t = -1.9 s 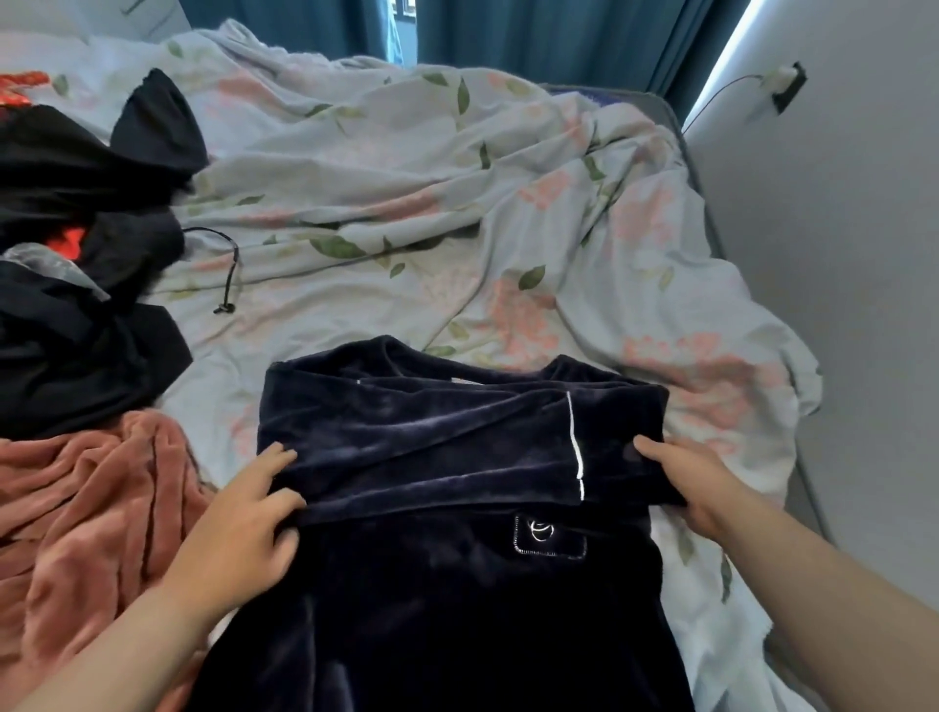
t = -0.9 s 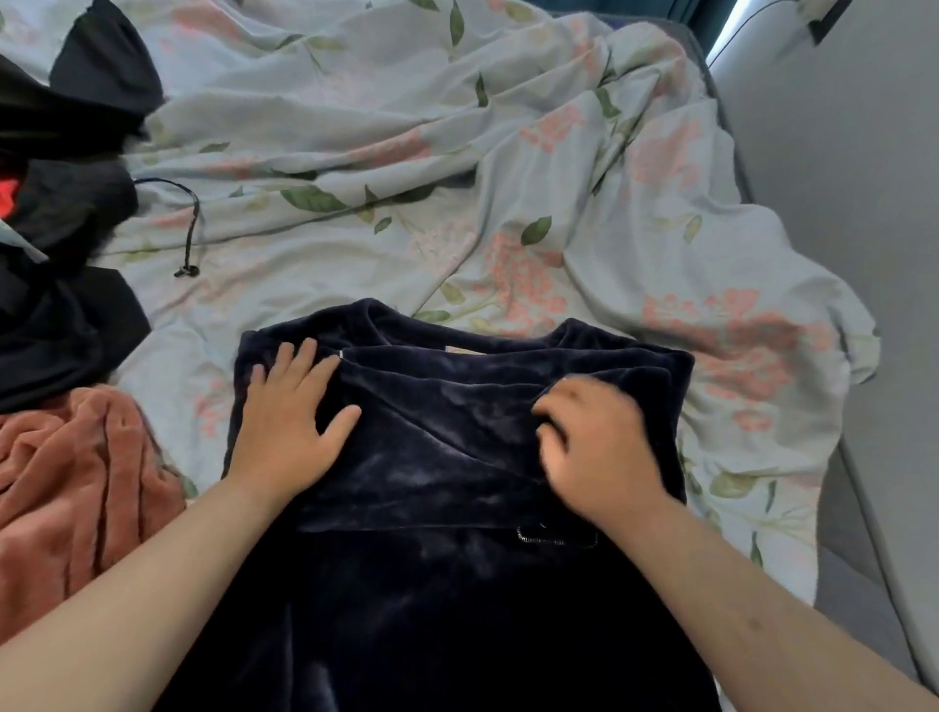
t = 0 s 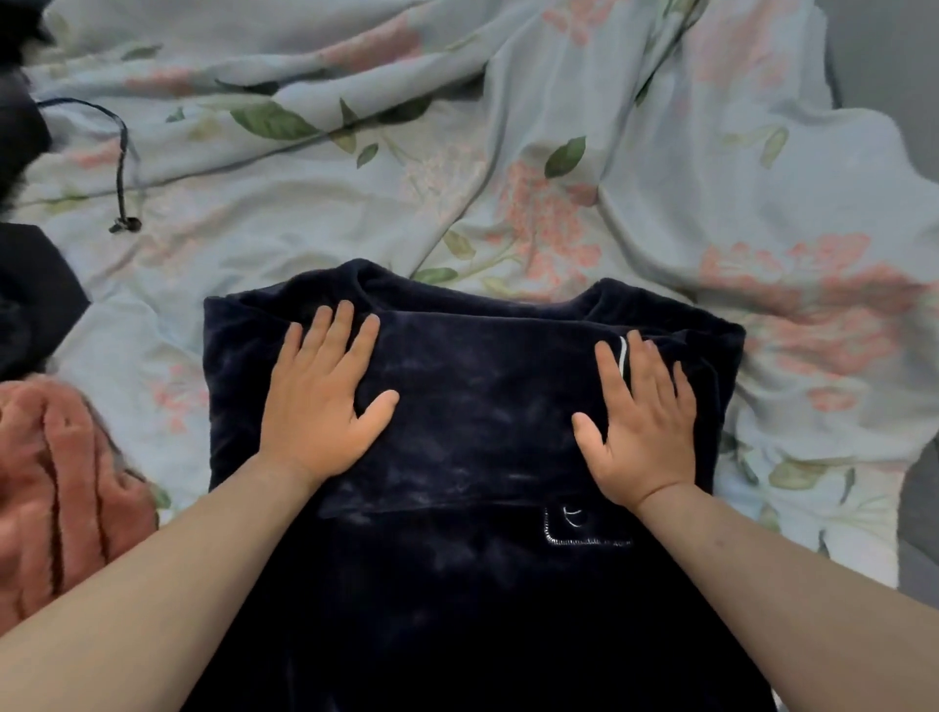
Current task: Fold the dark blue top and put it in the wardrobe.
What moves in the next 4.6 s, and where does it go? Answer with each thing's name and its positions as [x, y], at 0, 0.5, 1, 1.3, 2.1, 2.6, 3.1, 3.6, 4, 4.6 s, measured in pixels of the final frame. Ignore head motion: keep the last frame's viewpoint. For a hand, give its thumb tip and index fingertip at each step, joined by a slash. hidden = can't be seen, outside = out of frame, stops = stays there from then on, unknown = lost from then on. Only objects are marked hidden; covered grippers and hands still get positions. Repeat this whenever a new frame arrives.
dark blue velvet top: [469, 551] [461, 543] [480, 557] [487, 548] [470, 554] [457, 577] [454, 648] [455, 676] outside hidden
left hand: [391, 387]/[369, 321] [475, 455]/[431, 371] [467, 442]/[427, 364] [469, 441]/[430, 366] [467, 437]/[429, 363] [464, 439]/[423, 376] outside/[341, 696] outside outside unknown
right hand: [577, 414]/[604, 348] [577, 417]/[604, 353] [572, 414]/[597, 348] [571, 412]/[595, 349] [562, 565]/[587, 482] [560, 561]/[584, 480] outside/[612, 637] outside outside unknown

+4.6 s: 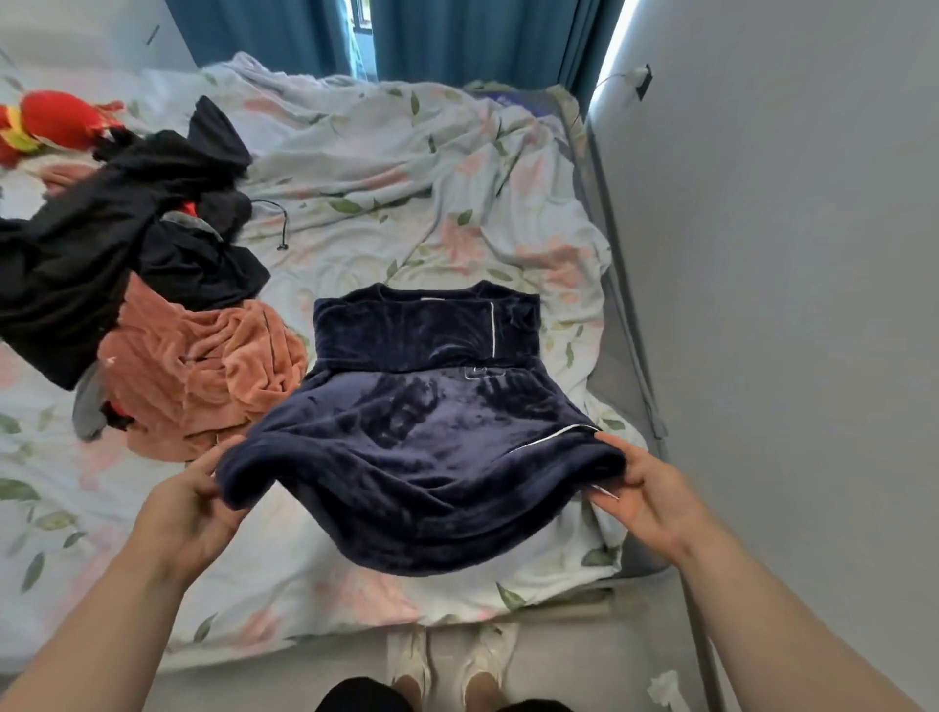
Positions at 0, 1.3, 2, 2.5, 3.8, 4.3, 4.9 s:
dark blue velvet top: [425, 418] [415, 462] [416, 429] [416, 426] [408, 428] [413, 428] [492, 430]
left hand: [239, 492]/[259, 439] [219, 497]/[222, 509] [251, 377]/[268, 374] [393, 409]/[385, 369] [466, 446]/[443, 408] [467, 437]/[440, 401] [521, 442]/[506, 402]
right hand: [607, 474]/[587, 441] [621, 497]/[618, 504] [575, 362]/[566, 373] [469, 398]/[471, 368] [514, 408]/[521, 414] [514, 395]/[504, 402] [551, 408]/[532, 403]

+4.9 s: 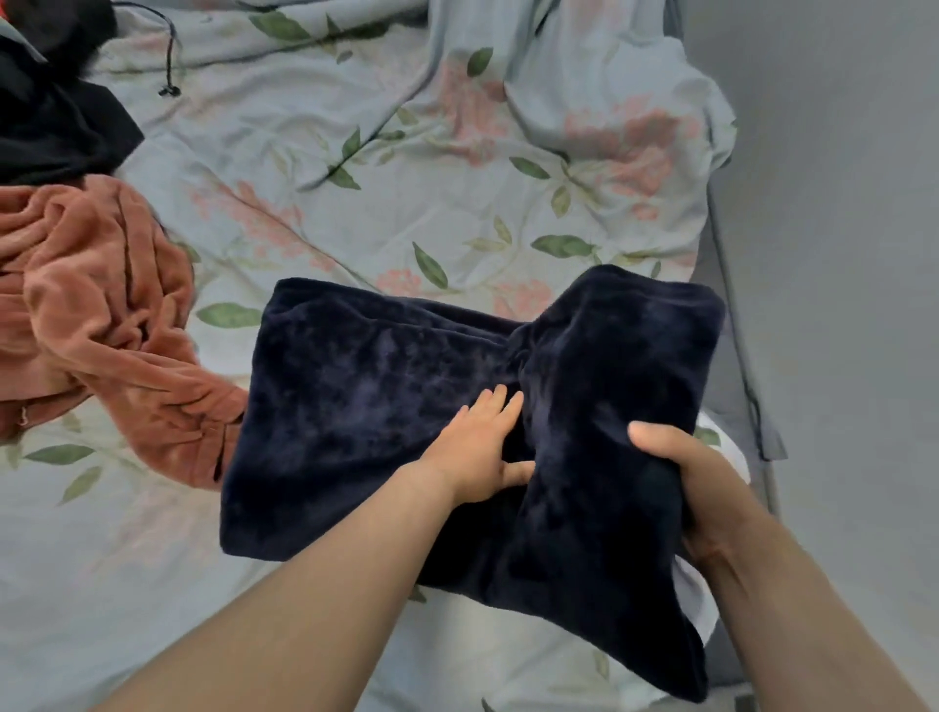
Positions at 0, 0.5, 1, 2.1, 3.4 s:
dark blue velvet top: [491, 448] [344, 433] [362, 426] [341, 407] [332, 414]
left hand: [543, 464]/[522, 385] [269, 379]/[292, 382] [336, 389]/[328, 340] [324, 378]/[303, 318] [266, 352]/[251, 353]
right hand: [625, 437]/[581, 417] [328, 367]/[337, 352] [440, 405]/[481, 355] [353, 401]/[382, 339] [375, 388]/[451, 360]

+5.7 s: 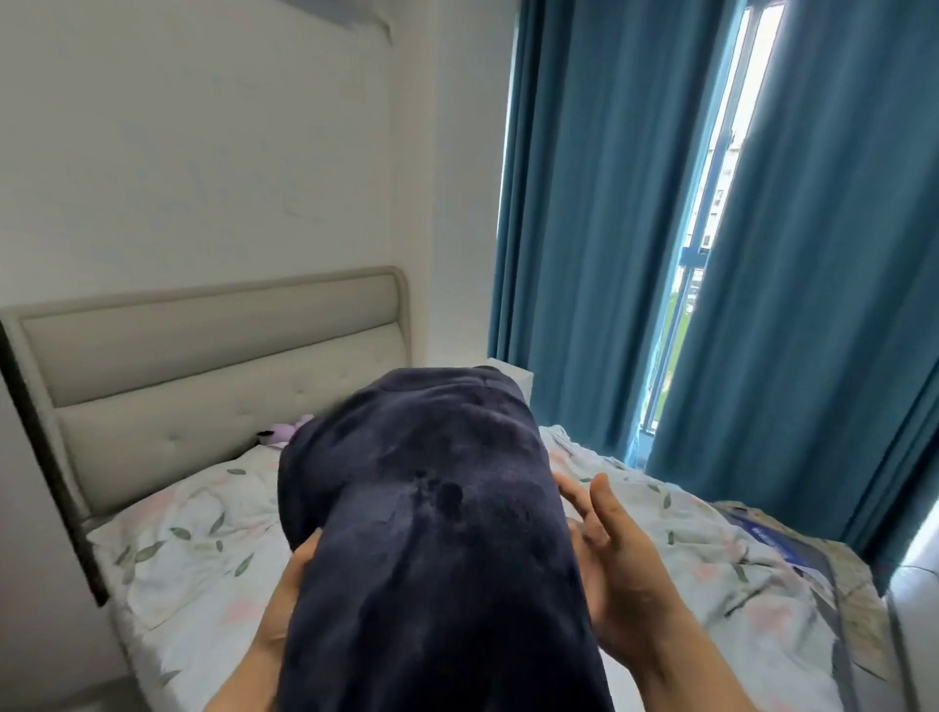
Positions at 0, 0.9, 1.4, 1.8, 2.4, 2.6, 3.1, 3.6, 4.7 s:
dark blue velvet top: [437, 551] outside outside outside outside outside outside outside outside
right hand: [556, 470]/[515, 475] [88, 485]/[124, 420] outside outside outside outside outside outside outside

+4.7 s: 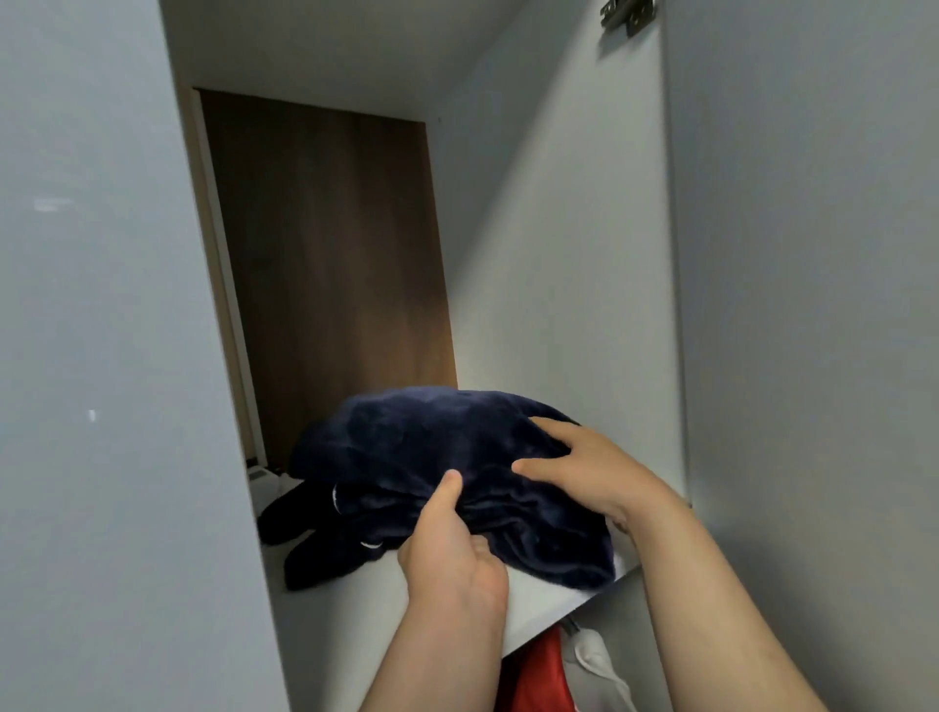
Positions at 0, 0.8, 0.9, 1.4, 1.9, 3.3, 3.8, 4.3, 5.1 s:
dark blue velvet top: [448, 477] [456, 478] [453, 478] [473, 468] [470, 487] [427, 415] [419, 413] [422, 416] [418, 451]
left hand: [471, 472]/[463, 469] [457, 477]/[423, 445] [451, 478]/[421, 451] [417, 419]/[380, 428] [445, 439]/[351, 447] [406, 417]/[343, 429] [407, 427]/[347, 428] [414, 441]/[360, 436] [442, 491]/[378, 468]
right hand: [509, 464]/[504, 424] [562, 468]/[526, 436] [567, 474]/[525, 441] [479, 404]/[478, 408] [479, 435]/[550, 416] [439, 409]/[476, 414] [460, 421]/[490, 404] [449, 459]/[468, 414] [471, 467]/[489, 436]

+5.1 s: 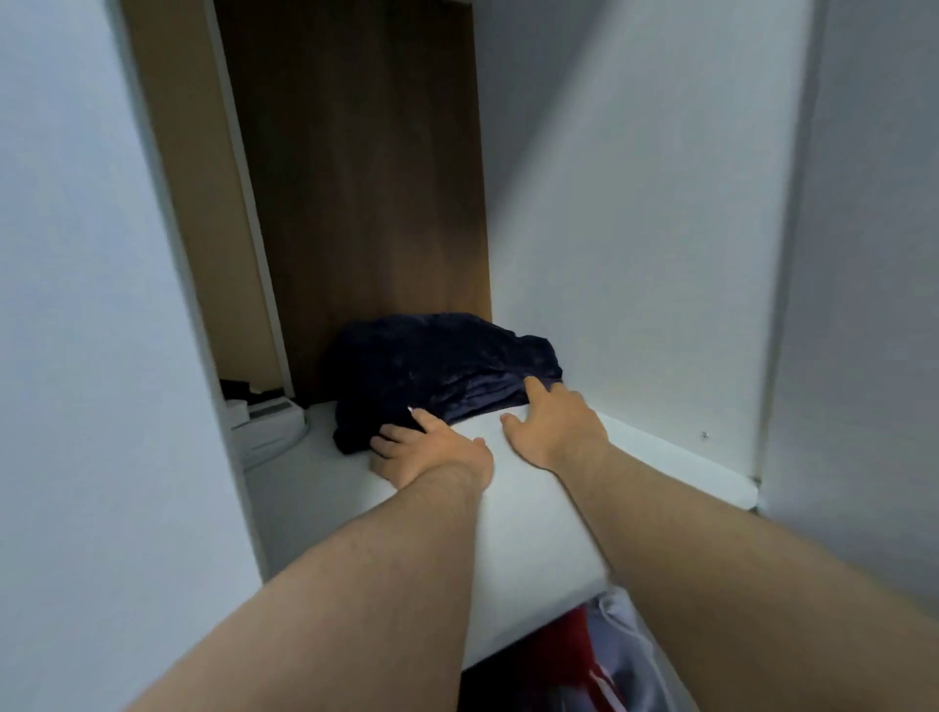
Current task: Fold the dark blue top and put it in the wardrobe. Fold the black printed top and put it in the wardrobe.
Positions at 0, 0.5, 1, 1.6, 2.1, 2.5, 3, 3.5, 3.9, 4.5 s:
left hand: [474, 437]/[408, 408] [569, 533]/[543, 510] outside unknown
right hand: [506, 414]/[528, 382] [693, 601]/[706, 590] unknown

